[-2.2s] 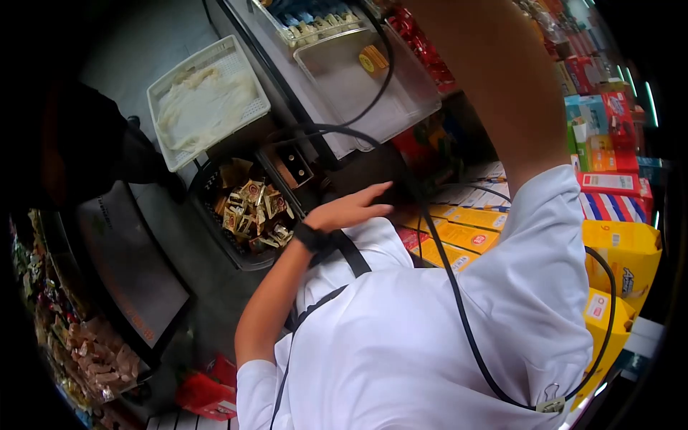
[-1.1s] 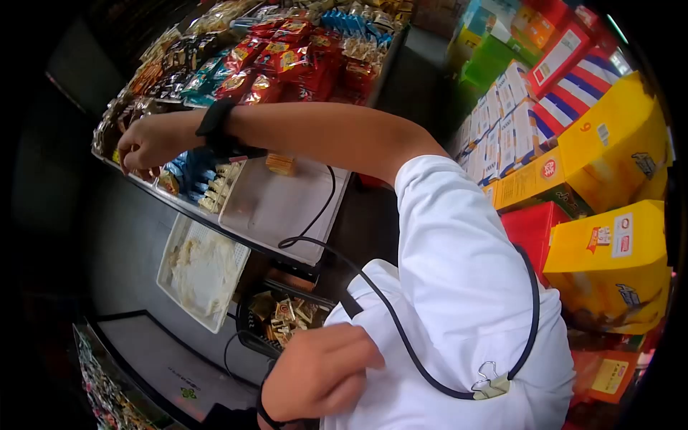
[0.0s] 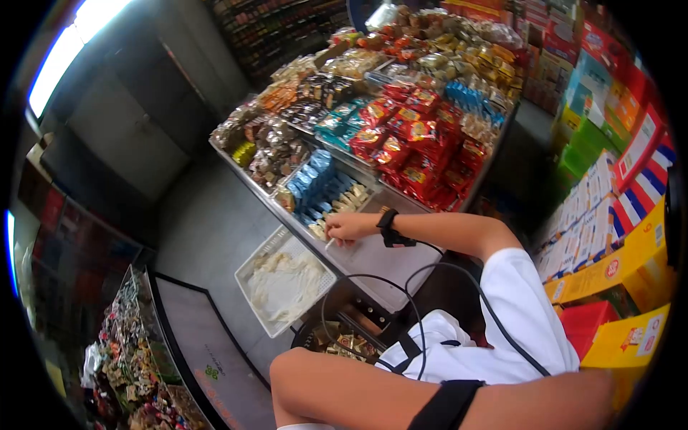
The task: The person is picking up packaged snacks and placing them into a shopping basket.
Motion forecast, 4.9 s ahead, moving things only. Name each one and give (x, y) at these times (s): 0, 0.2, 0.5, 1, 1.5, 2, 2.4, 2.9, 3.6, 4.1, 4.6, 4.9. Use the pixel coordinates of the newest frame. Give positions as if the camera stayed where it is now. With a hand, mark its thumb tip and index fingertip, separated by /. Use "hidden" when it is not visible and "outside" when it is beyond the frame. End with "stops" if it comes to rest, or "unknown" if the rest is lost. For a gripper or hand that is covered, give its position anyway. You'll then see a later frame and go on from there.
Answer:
left hand: outside/(570, 415) outside outside (316, 400)/(329, 388) (396, 367)/(410, 350) (491, 353)/(498, 337) (479, 348)/(481, 342) (477, 340)/(485, 342) (477, 314)/(502, 294) (397, 296)/(405, 296) (383, 282)/(391, 274) (375, 287)/(380, 279)
right hand: (330, 232)/(329, 238) (324, 260)/(323, 265) (333, 288)/(331, 294) (375, 253)/(365, 256) (468, 199)/(436, 195) (568, 148)/(542, 149) (547, 100)/(533, 104) (555, 113)/(544, 116) (575, 172)/(560, 168) (423, 214)/(415, 217) (371, 201)/(371, 201) (347, 195)/(349, 192)

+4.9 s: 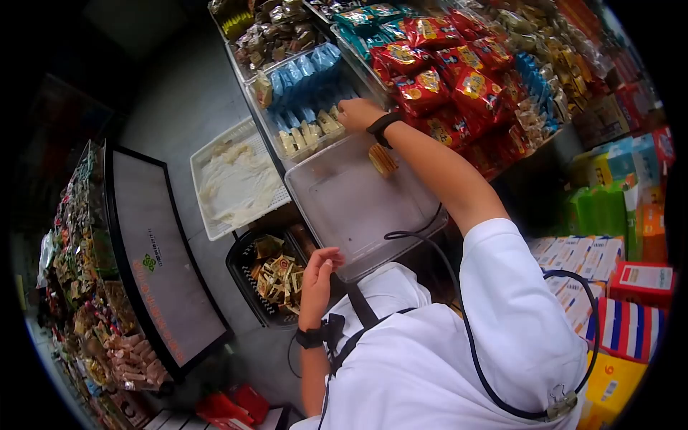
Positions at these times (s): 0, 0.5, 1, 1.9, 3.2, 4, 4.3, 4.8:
bunch of yellow snack packets: (330, 120) (330, 120) (332, 112) (247, 108) (174, 371) (190, 376) (201, 365) (240, 310)
left hand: (329, 259)/(339, 250) (315, 279)/(318, 266) (309, 268)/(312, 256) (269, 292)/(274, 280) (172, 378)/(178, 350) (194, 376)/(192, 361) (196, 367)/(201, 353) (260, 365)/(266, 361)
right hand: (340, 115)/(345, 110) (334, 123)/(339, 106) (340, 114)/(342, 113) (278, 83)/(283, 95) (185, 334)/(175, 334) (198, 336)/(191, 343) (209, 330)/(207, 334) (244, 284)/(247, 290)

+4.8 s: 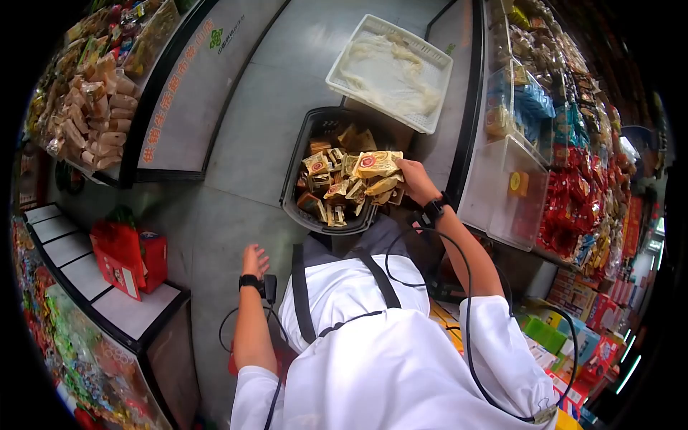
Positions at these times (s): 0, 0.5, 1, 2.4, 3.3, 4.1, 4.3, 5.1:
small bunch of yellow snack packets: (518, 134) (518, 134) (518, 134) (518, 134) (518, 134) (519, 136) (515, 134) (570, 138)
single yellow snack packet: (517, 73) (517, 73) (517, 73) (517, 73) (517, 73) (538, 85) (546, 97) (538, 148)
left hand: (255, 241)/(259, 240) (271, 275)/(275, 275) (246, 268)/(250, 264) (300, 225)/(300, 225) (512, 124)/(510, 121) (540, 100)/(536, 91) (550, 119)/(547, 105) (539, 157)/(535, 146)
right hand: (397, 155)/(387, 161) (384, 156)/(382, 166) (389, 150)/(389, 154) (546, 159)/(542, 158) (537, 141)/(534, 145) (533, 140)/(531, 145) (526, 141)/(524, 143) (583, 147)/(580, 152)

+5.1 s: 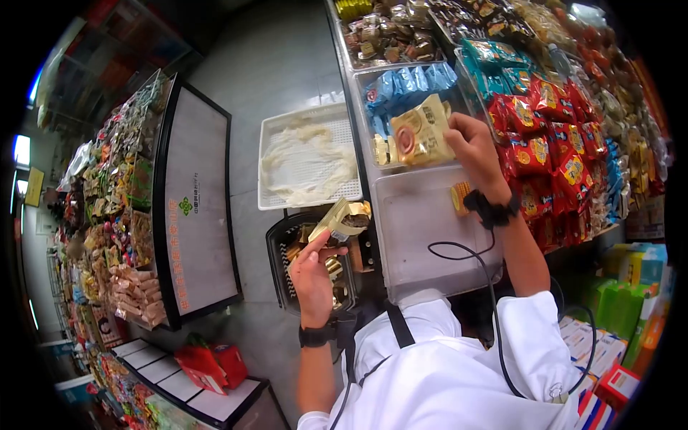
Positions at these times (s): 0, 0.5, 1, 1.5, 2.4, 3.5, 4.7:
small bunch of yellow snack packets: (421, 133) (345, 280) (351, 285) (368, 285) (291, 316) (281, 286) hidden
single yellow snack packet: (340, 221) (308, 316) (305, 335) (313, 338) (280, 340) (265, 282) hidden
left hand: (314, 253)/(326, 229) (284, 279)/(307, 267) (274, 308)/(310, 281) (281, 308)/(309, 283) (258, 314)/(270, 297) (263, 284)/(275, 277) (296, 307)/(302, 303)
right hand: (446, 129)/(451, 138) (361, 241)/(349, 254) (365, 254)/(364, 261) (394, 234)/(385, 248) (265, 289)/(269, 294) (308, 343)/(315, 336) (434, 157)/(436, 150)

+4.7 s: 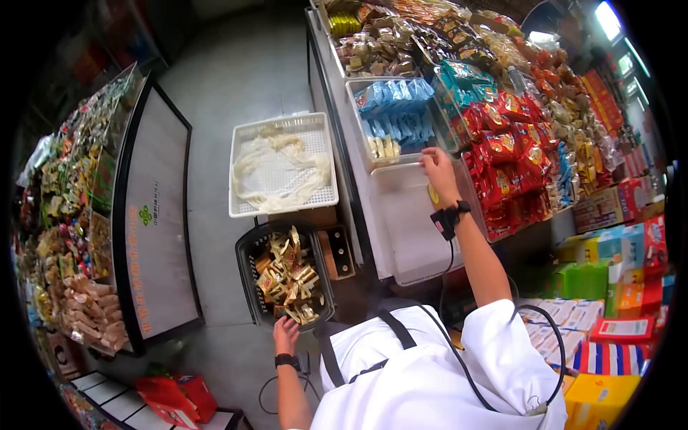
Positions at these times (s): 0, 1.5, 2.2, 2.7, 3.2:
bunch of blue snack packets: (417, 129) (398, 154) (316, 339) (292, 335) (284, 331)
left hand: (282, 315)/(285, 312) (291, 302)/(299, 288) (287, 339)/(298, 322) (260, 349)/(261, 333) (255, 347)/(252, 334)
right hand: (427, 149)/(426, 144) (429, 158)/(433, 158) (327, 342)/(330, 334) (307, 315)/(304, 307) (298, 312)/(294, 306)

